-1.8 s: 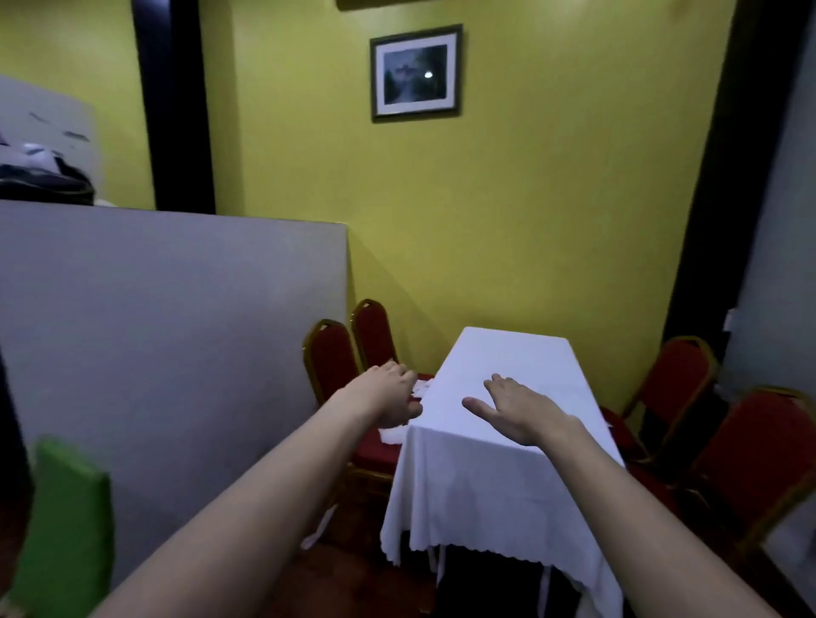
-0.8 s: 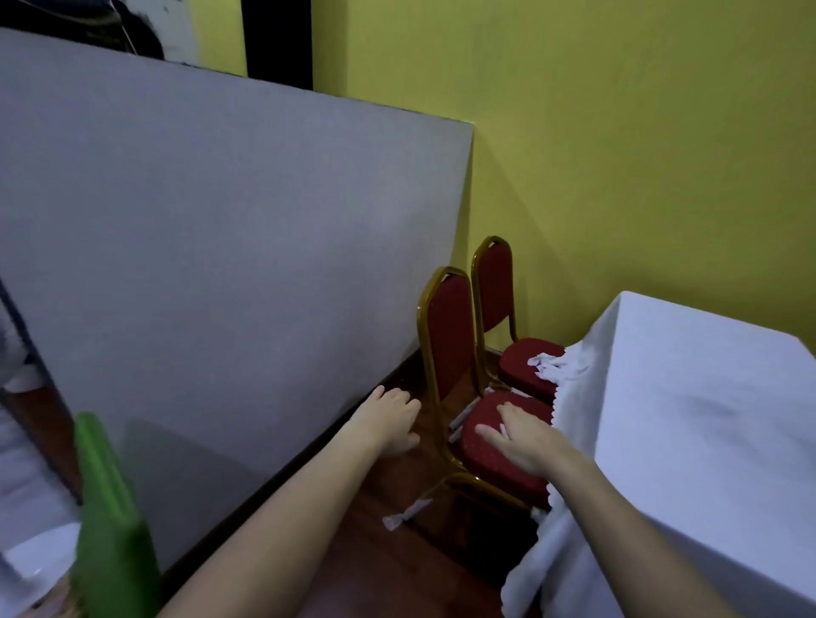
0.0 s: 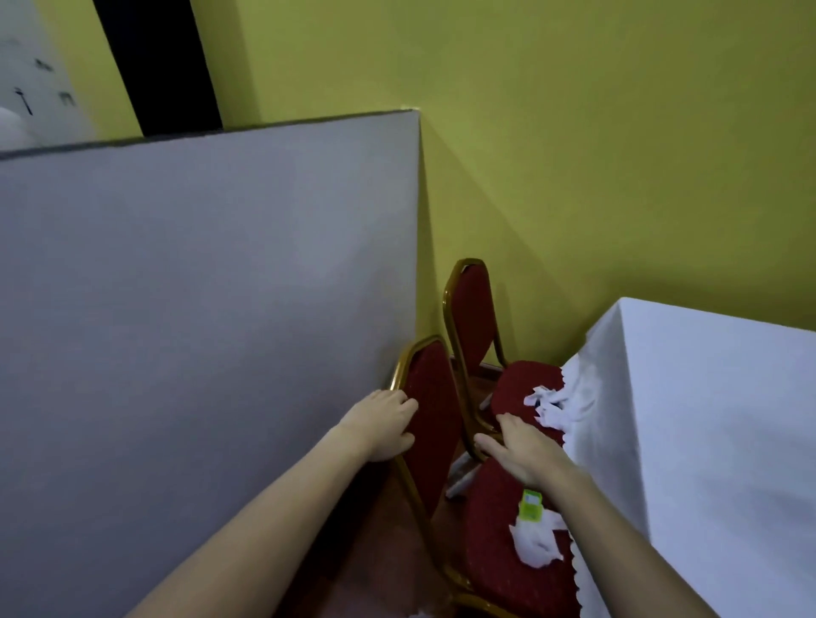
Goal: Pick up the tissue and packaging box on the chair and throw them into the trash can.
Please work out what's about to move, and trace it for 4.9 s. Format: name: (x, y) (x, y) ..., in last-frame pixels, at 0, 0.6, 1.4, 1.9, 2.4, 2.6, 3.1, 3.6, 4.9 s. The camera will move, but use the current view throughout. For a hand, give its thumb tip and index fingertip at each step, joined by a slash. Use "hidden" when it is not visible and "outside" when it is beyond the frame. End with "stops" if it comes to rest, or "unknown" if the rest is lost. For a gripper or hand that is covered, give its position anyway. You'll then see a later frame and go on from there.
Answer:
crumpled white tissue with label: (553, 406) (553, 406) (553, 406) (553, 406) (553, 406) (553, 406) (560, 407) (555, 386) (554, 390)
left hand: (411, 432)/(411, 406) (375, 324)/(377, 312) (475, 329)/(481, 327) (490, 336)/(494, 337) (511, 358)/(517, 360) (525, 374)/(533, 374) (545, 409)/(560, 415) (550, 386)/(555, 385) (534, 383)/(545, 388)
right hand: (478, 434)/(497, 424) (423, 352)/(450, 348) (485, 346)/(501, 359) (492, 321)/(510, 354) (521, 364)/(533, 383) (532, 360)/(544, 397) (546, 406)/(566, 429) (538, 417)/(564, 422) (537, 413)/(562, 420)

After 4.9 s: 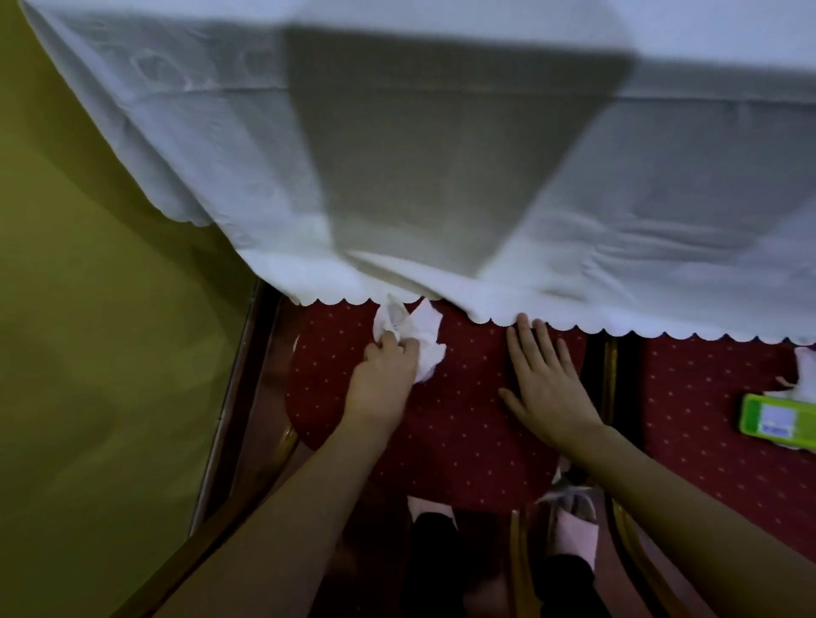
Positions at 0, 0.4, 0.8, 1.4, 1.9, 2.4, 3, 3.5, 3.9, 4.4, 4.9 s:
crumpled white tissue with label: (411, 334) (596, 380) (727, 403) (729, 427) outside hidden hidden hidden hidden outside outside
small green packaging box: (779, 420) (779, 420) (765, 419) (738, 428) outside hidden hidden hidden hidden outside outside
loose white tissue: (802, 376) (802, 376) outside (795, 443) outside outside outside outside outside outside outside
left hand: (389, 385)/(397, 353) (563, 410)/(573, 368) (704, 419)/(696, 389) (703, 442)/(695, 416) outside unknown
right hand: (498, 385)/(515, 325) (663, 440)/(661, 388) (809, 431)/outside (793, 439)/(786, 408) outside unknown

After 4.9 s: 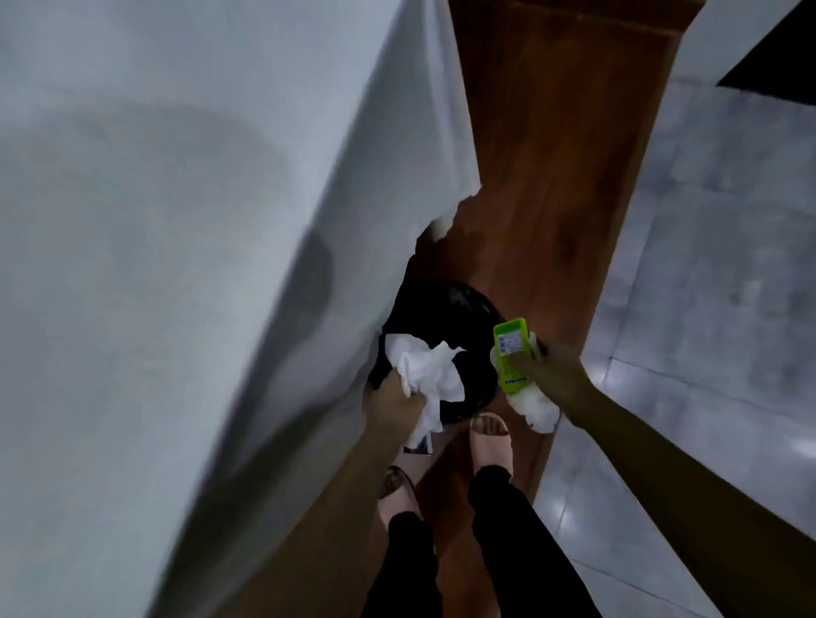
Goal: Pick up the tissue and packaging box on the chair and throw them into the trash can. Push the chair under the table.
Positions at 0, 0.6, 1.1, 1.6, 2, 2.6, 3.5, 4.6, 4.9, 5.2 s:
crumpled white tissue with label: (426, 375) (437, 350) (429, 488) hidden hidden hidden hidden hidden hidden hidden
left hand: (420, 397)/(421, 387) (430, 358)/(420, 352) (357, 509)/(366, 499) outside unknown
right hand: (507, 361)/(511, 357) (471, 350)/(469, 343) (516, 457)/(508, 407) unknown

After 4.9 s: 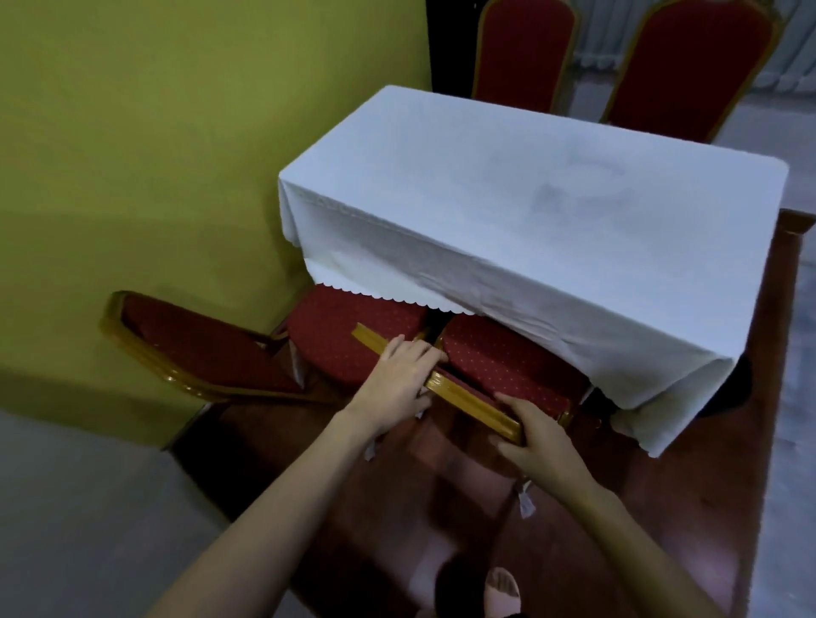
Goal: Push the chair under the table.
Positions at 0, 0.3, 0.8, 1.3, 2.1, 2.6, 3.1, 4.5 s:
red chair with gold frame: (472, 380) (474, 372) (454, 365) stops
red chair with gold frame: (261, 347) (261, 347) (261, 347) (272, 358) (288, 362) (304, 327) (302, 305) (285, 275)
left hand: (432, 396)/(443, 365) (318, 370)/(325, 346) (130, 351)/(153, 333) (136, 351)/(159, 328) (139, 325)/(168, 316) (193, 306)/(211, 294) (220, 293)/(228, 278) (486, 339)/(511, 311)
right hand: (490, 440)/(491, 387) (357, 375)/(366, 316) (209, 373)/(226, 321) (149, 381)/(172, 332) (180, 381)/(192, 339) (244, 350)/(248, 317) (258, 327)/(263, 312) (585, 409)/(611, 408)

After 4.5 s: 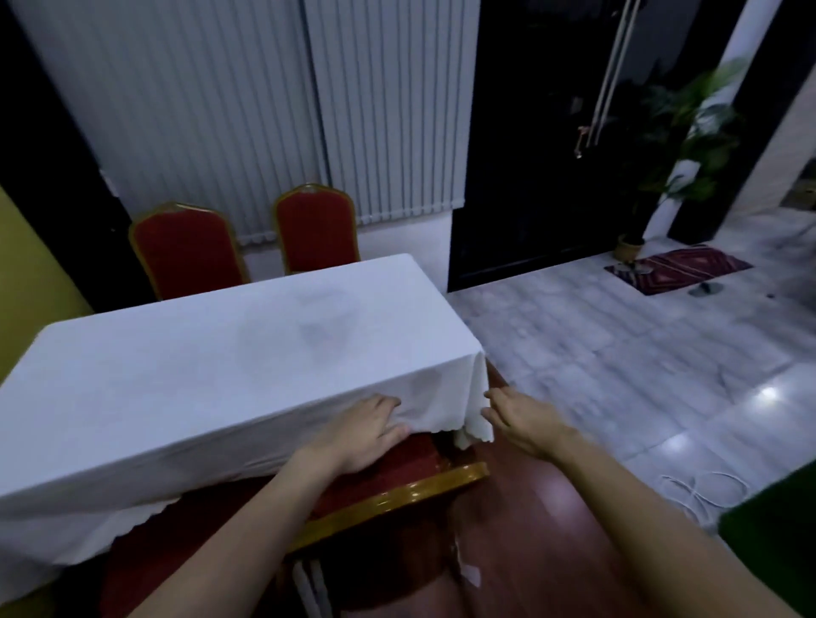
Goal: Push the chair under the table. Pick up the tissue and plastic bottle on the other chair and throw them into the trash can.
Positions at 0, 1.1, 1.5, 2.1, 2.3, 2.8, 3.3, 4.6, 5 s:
left hand: (413, 422)/(399, 398) (503, 292)/(490, 292) (495, 253)/(481, 256) (430, 228)/(418, 229) (414, 219)/(404, 222) (378, 214)/(369, 217) (343, 206)/(333, 212) (339, 222)/(343, 230) (328, 228)/(334, 235)
right hand: (486, 411)/(489, 402) (537, 279)/(535, 280) (520, 248)/(514, 247) (463, 218)/(455, 218) (444, 209)/(436, 211) (395, 192)/(385, 194) (344, 183)/(331, 186) (307, 210)/(301, 220) (296, 223)/(292, 234)

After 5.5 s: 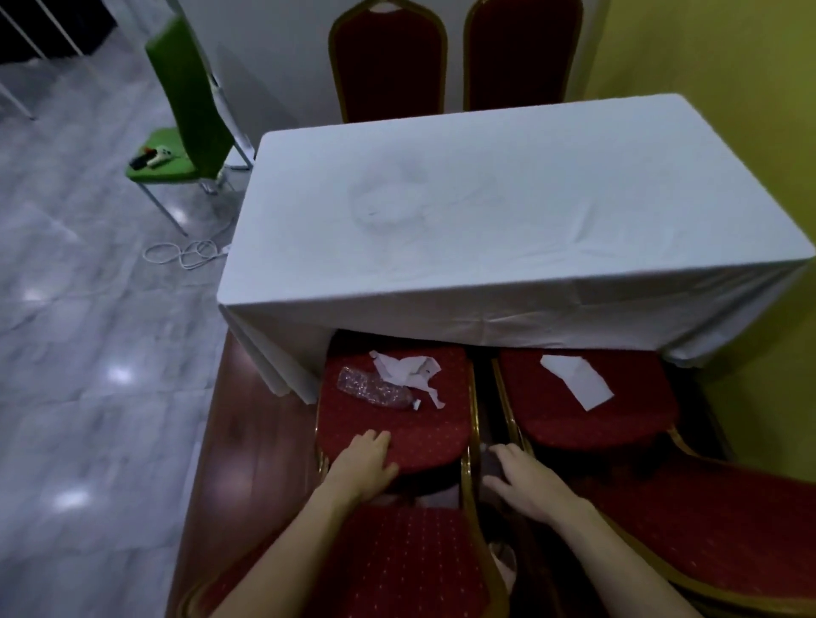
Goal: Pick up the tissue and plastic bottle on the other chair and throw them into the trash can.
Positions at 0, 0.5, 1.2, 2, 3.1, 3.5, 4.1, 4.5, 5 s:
folded white tissue: (578, 380) (578, 380) (566, 377) (519, 386) (414, 383) (443, 397) (308, 407) (153, 373) (128, 328)
torn white tissue: (408, 372) (408, 372) (408, 372) (408, 372) (407, 385) (436, 404) (304, 413) (147, 378) (121, 332)
clear plastic bottle: (376, 389) (376, 389) (376, 389) (376, 389) (305, 388) (303, 432) (179, 429) (53, 404) (58, 338)
left hand: (394, 461)/(386, 445) (476, 430)/(469, 418) (545, 416)/(544, 380) (472, 406)/(471, 376) (320, 401)/(314, 399) (324, 446)/(321, 440) (206, 436)/(203, 438) (81, 408)/(78, 412) (71, 338)/(76, 335)
right hand: (484, 471)/(485, 452) (550, 442)/(555, 420) (584, 398)/(566, 363) (523, 397)/(519, 389) (416, 375)/(409, 380) (428, 398)/(441, 384) (284, 395)/(297, 410) (139, 366)/(142, 363) (123, 316)/(123, 311)

